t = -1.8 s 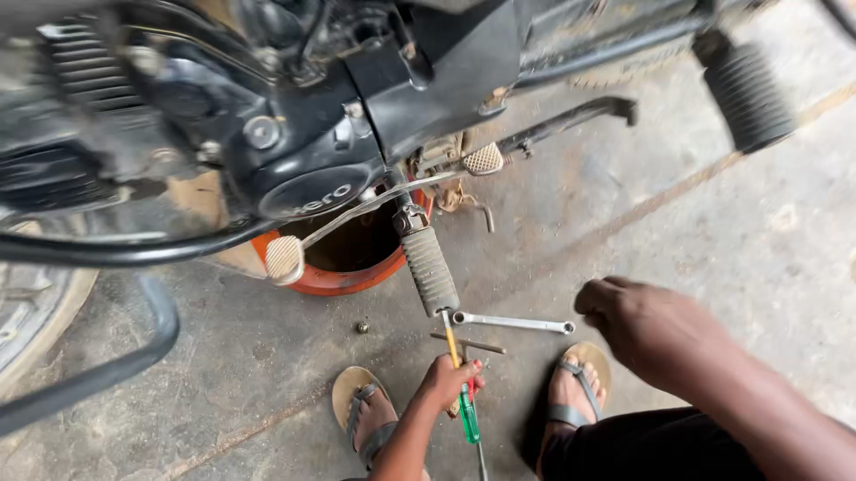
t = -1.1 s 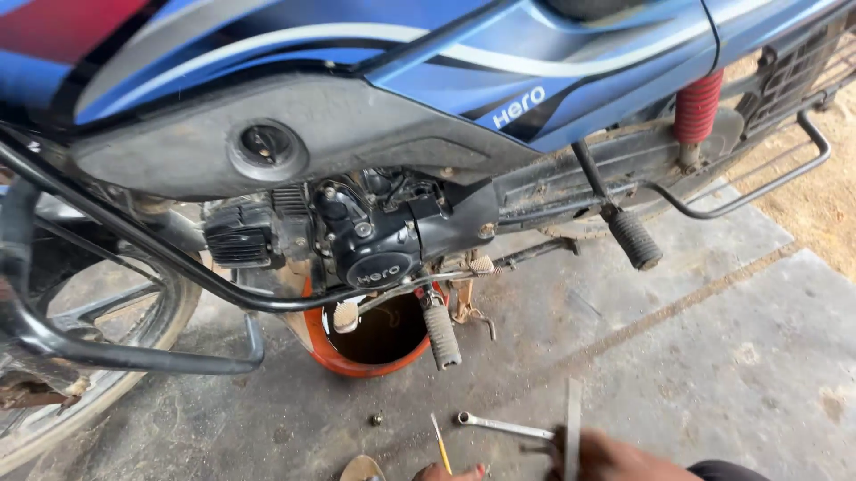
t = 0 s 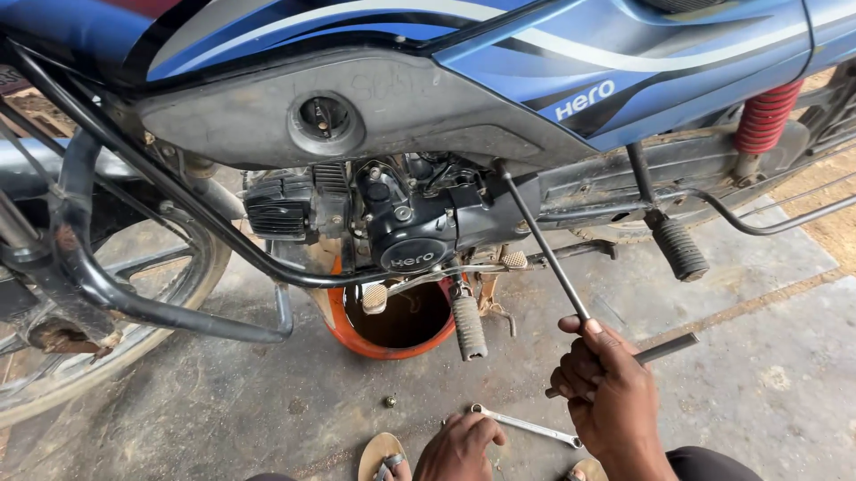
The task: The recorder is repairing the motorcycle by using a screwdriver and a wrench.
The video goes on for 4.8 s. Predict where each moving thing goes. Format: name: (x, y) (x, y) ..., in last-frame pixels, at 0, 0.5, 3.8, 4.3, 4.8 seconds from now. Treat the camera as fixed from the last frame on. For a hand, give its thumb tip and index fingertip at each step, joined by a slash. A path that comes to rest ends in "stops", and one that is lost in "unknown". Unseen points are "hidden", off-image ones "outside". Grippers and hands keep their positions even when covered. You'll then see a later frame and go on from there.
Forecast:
T-handle socket wrench: (551, 261) (542, 256) (541, 254) (542, 244) (546, 267)
left hand: (477, 448)/(490, 431) (730, 377)/(657, 338) (548, 271)/(567, 276) (543, 247)/(566, 248) (547, 270)/(569, 267)
right hand: (594, 323)/(565, 325) (548, 390)/(530, 388) (581, 388)/(585, 385) (583, 381)/(567, 380) (560, 388)/(553, 391)

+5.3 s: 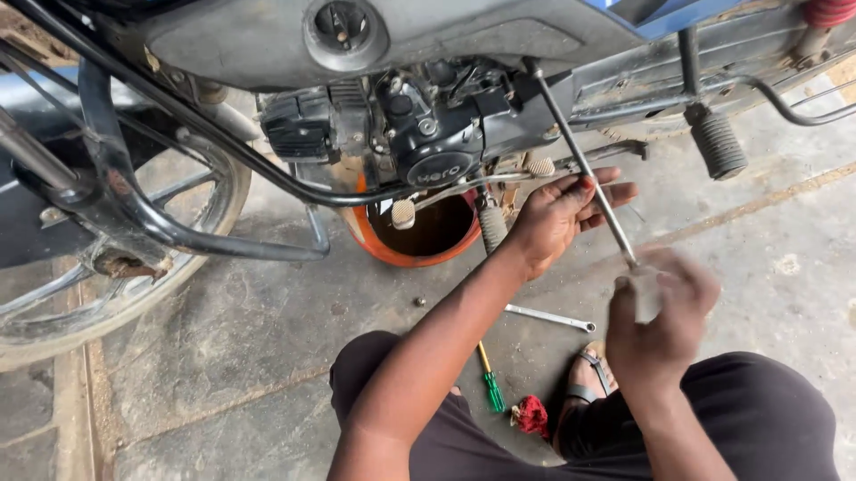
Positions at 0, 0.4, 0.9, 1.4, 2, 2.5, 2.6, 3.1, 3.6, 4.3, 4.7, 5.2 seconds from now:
T-handle socket wrench: (587, 171) (576, 174) (586, 167) (588, 165) (588, 164) (601, 158) (605, 157) (665, 194) (659, 264) (625, 292) (606, 295) (575, 300)
small metal bolt: hidden hidden hidden hidden hidden hidden hidden hidden (485, 202) (496, 208) (501, 210) (535, 233)
left hand: (588, 180)/(616, 173) (589, 179)/(618, 178) (578, 175)/(607, 170) (573, 175)/(598, 170) (566, 168)/(595, 164) (536, 108)/(558, 103) (518, 72)/(534, 68) (521, 69)/(529, 73) (482, 195)/(489, 198) (500, 211)/(504, 211) (501, 214)/(507, 208) (529, 235)/(532, 229)
right hand: (630, 281)/(659, 266) (650, 279)/(625, 273) (599, 307)/(592, 286) (595, 311)/(584, 295) (581, 313)/(563, 282) (604, 247)/(584, 229) (603, 244)/(586, 225) (657, 262)/(634, 243) (721, 285)/(690, 285) (656, 271)/(656, 281) (640, 277)/(639, 279) (598, 252)/(590, 240)

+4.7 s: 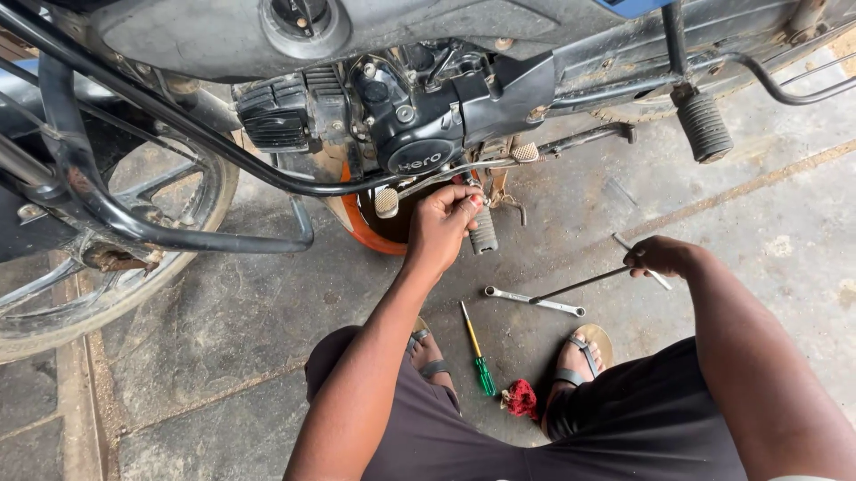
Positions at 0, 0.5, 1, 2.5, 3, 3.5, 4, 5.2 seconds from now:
blue and grey motorcycle side panel: (475, 13) (475, 13) (475, 13) (475, 13) (475, 13) outside outside outside
small metal bolt: (476, 196) (511, 219) (528, 230) hidden hidden hidden hidden hidden
left hand: (476, 200)/(482, 194) (505, 221)/(509, 216) (505, 219)/(505, 210) (284, 111)/(239, 96) outside outside (104, 1)/(78, 21) (365, 24)/(359, 36)
right hand: (625, 262)/(625, 265) (577, 238)/(570, 226) (533, 242)/(526, 229) (581, 152)/(585, 135) (554, 162)/(558, 151) (543, 160)/(543, 149) (552, 158)/(553, 151) (547, 147)/(547, 135)

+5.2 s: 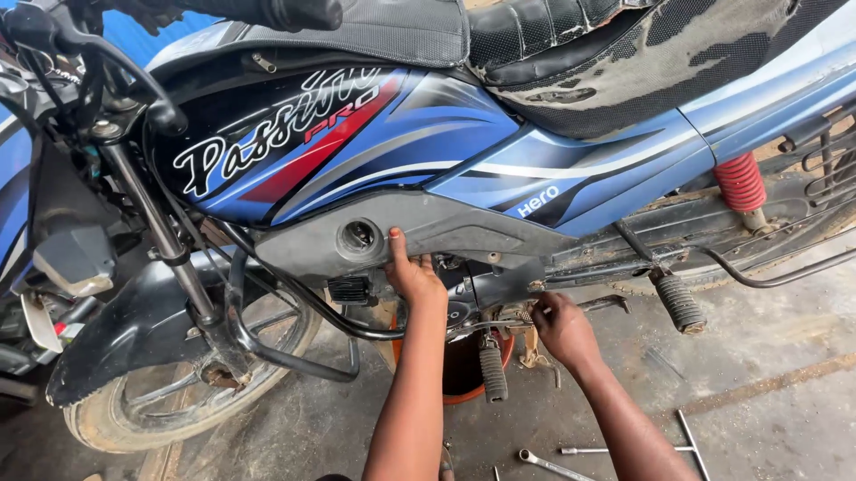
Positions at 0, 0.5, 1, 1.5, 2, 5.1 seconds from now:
left hand: (397, 238)/(398, 238) (438, 221)/(380, 175) (454, 211)/(398, 189) (450, 209)/(398, 195) (442, 212)/(393, 196) (629, 84)/(625, 92)
right hand: (532, 310)/(535, 300) (534, 288)/(544, 274) (577, 247)/(585, 235) (607, 203)/(581, 192) (608, 213)/(575, 194) (570, 322)/(575, 314)

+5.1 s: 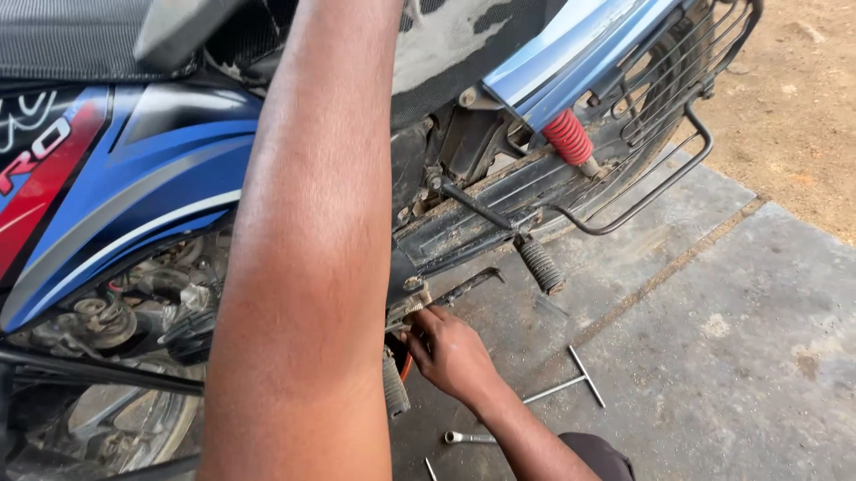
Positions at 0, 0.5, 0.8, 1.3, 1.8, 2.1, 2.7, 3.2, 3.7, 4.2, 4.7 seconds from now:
green-handled screwdriver with yellow shaft: (432, 470) (432, 470) (432, 470) (432, 470) (432, 470) outside outside (390, 414) (388, 374) (394, 350) (417, 337)
right hand: (409, 337)/(415, 325) (409, 344)/(414, 330) (408, 346)/(412, 328) (399, 353)/(403, 338) outside outside outside/(406, 467) (424, 390)/(428, 381) (422, 374)/(434, 365) (426, 370)/(440, 360) (435, 359)/(450, 349)

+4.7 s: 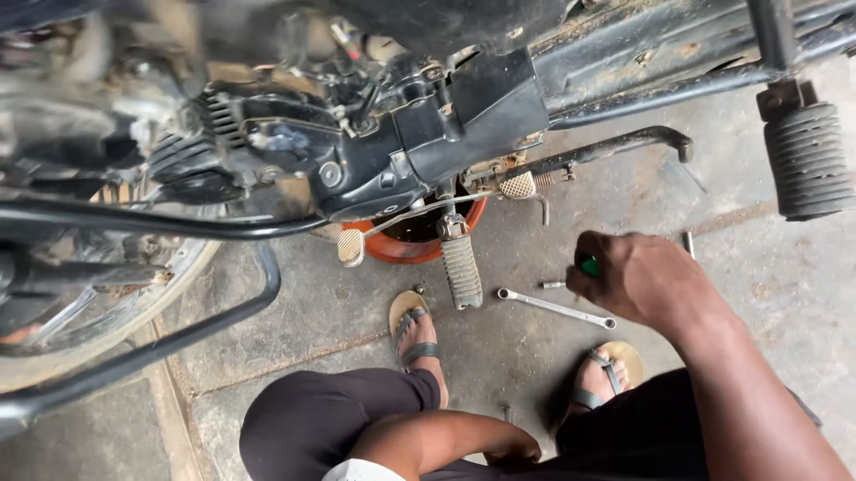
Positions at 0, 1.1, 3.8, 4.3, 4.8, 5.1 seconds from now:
green-handled screwdriver with yellow shaft: (588, 267) (569, 303) hidden (590, 253) (468, 153) (455, 136)
red rag: hidden (448, 438) hidden hidden (472, 154) (474, 141)
left hand: (540, 455)/(532, 449) (461, 476)/(482, 463) unknown
right hand: (572, 273)/(597, 263) (601, 264)/(602, 264) unknown

